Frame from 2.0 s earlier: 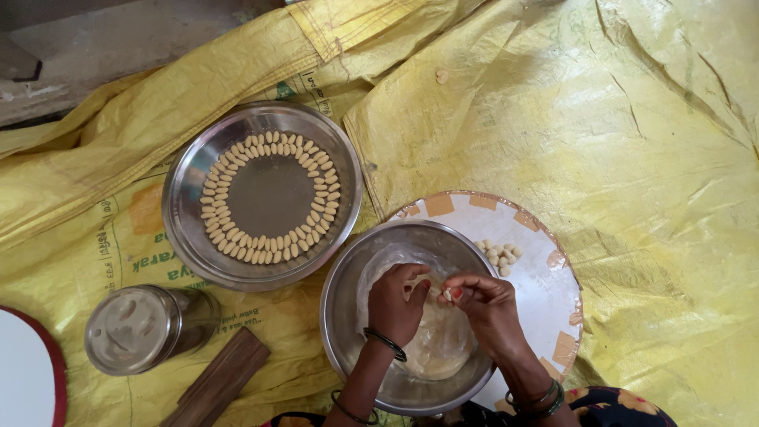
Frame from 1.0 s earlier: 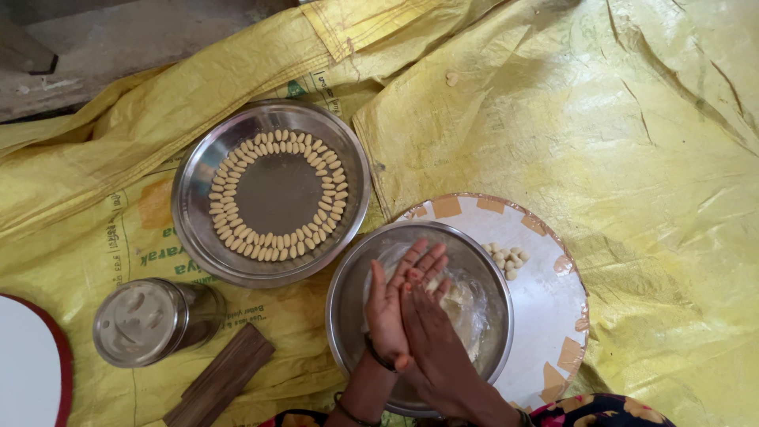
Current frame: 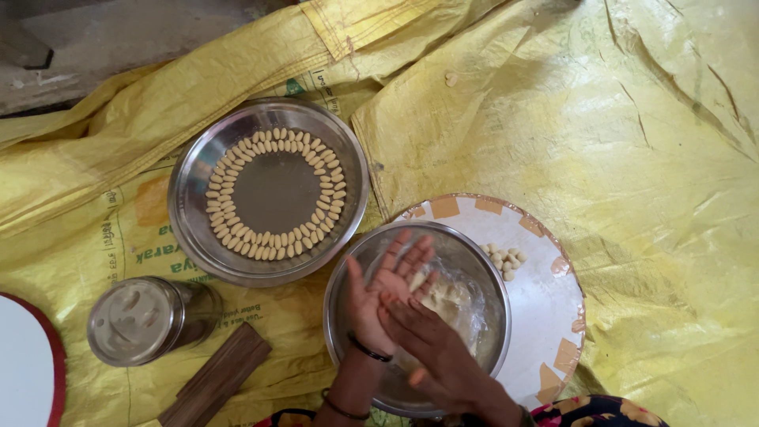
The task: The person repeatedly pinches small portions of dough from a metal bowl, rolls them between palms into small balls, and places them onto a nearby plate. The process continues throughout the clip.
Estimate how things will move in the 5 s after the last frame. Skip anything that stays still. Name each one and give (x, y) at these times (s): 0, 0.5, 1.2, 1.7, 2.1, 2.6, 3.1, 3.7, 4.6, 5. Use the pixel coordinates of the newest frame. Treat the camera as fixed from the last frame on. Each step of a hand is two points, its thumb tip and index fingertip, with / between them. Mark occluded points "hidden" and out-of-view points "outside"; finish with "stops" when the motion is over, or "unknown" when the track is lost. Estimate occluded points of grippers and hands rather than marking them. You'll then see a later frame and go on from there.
left hand: (344, 258)/(409, 231) (331, 260)/(395, 230) (340, 254)/(404, 228) (335, 257)/(397, 228) (335, 258)/(399, 230) (348, 255)/(411, 232) (363, 257)/(425, 239) (348, 254)/(411, 231) (342, 258)/(406, 231) (365, 258)/(428, 240)
right hand: (410, 371)/(390, 311) (412, 356)/(387, 310) (413, 355)/(389, 306) (412, 341)/(392, 304) (411, 338)/(395, 292) (402, 343)/(402, 291) (420, 322)/(412, 308) (413, 345)/(399, 299) (415, 333)/(404, 297) (420, 319)/(416, 303)

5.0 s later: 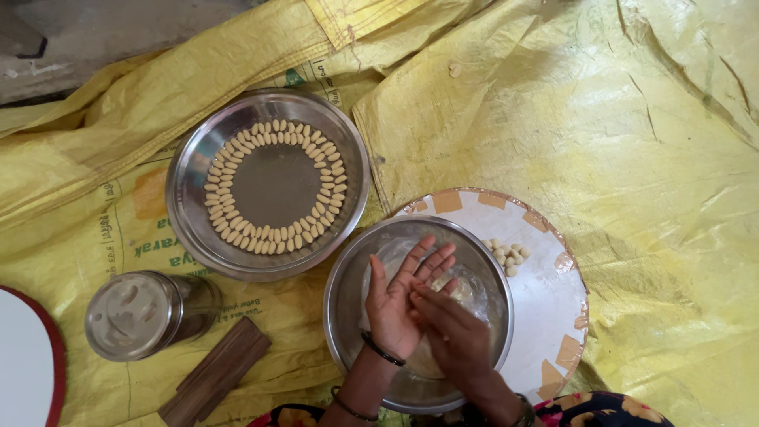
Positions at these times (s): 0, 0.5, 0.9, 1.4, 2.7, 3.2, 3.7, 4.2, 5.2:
small dough ball: (400, 296) (400, 295) (400, 295) hidden (451, 295) (506, 267) (463, 288) (462, 295) (473, 278)
left hand: (366, 255)/(430, 237) (348, 253)/(416, 229) (346, 254)/(411, 228) (352, 253)/(420, 230) (384, 258)/(439, 240) (450, 285)/(454, 262) (455, 291)/(458, 293) (450, 292)/(456, 296) (447, 288)/(447, 287)
right hand: (421, 317)/(416, 301) (409, 339)/(399, 309) (413, 336)/(401, 296) (406, 351)/(398, 295) (457, 295)/(441, 296) (509, 273)/(498, 261) (464, 301)/(460, 276) (459, 304)/(457, 285) (475, 281)/(460, 276)

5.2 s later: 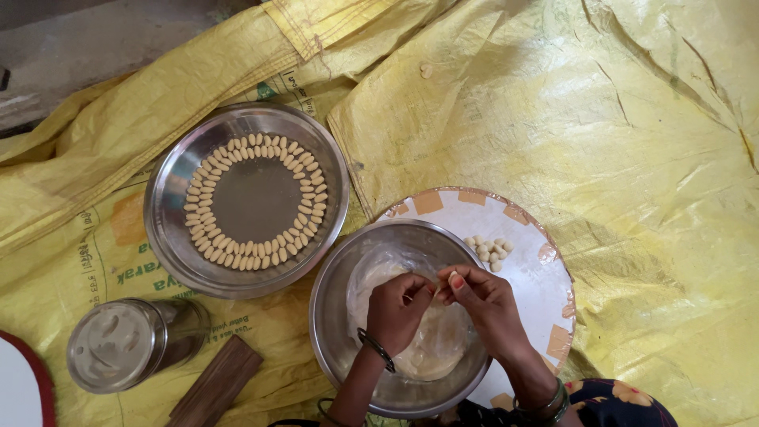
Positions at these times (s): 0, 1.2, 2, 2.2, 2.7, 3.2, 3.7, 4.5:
small dough piece: hidden hidden hidden hidden hidden (414, 288) (419, 286) (430, 284)
left hand: (428, 290)/(429, 289) (421, 297)/(424, 293) (407, 290)/(416, 276) (407, 294)/(412, 283) (406, 302)/(408, 299) (419, 295)/(414, 279) (418, 306)/(419, 279) (418, 295)/(418, 287)
right hand: (454, 281)/(440, 277) (532, 246)/(526, 239) (448, 291)/(440, 279) (429, 307)/(413, 285) (428, 305)/(421, 297) (425, 305)/(422, 294) (429, 303)/(419, 290) (445, 285)/(435, 277)

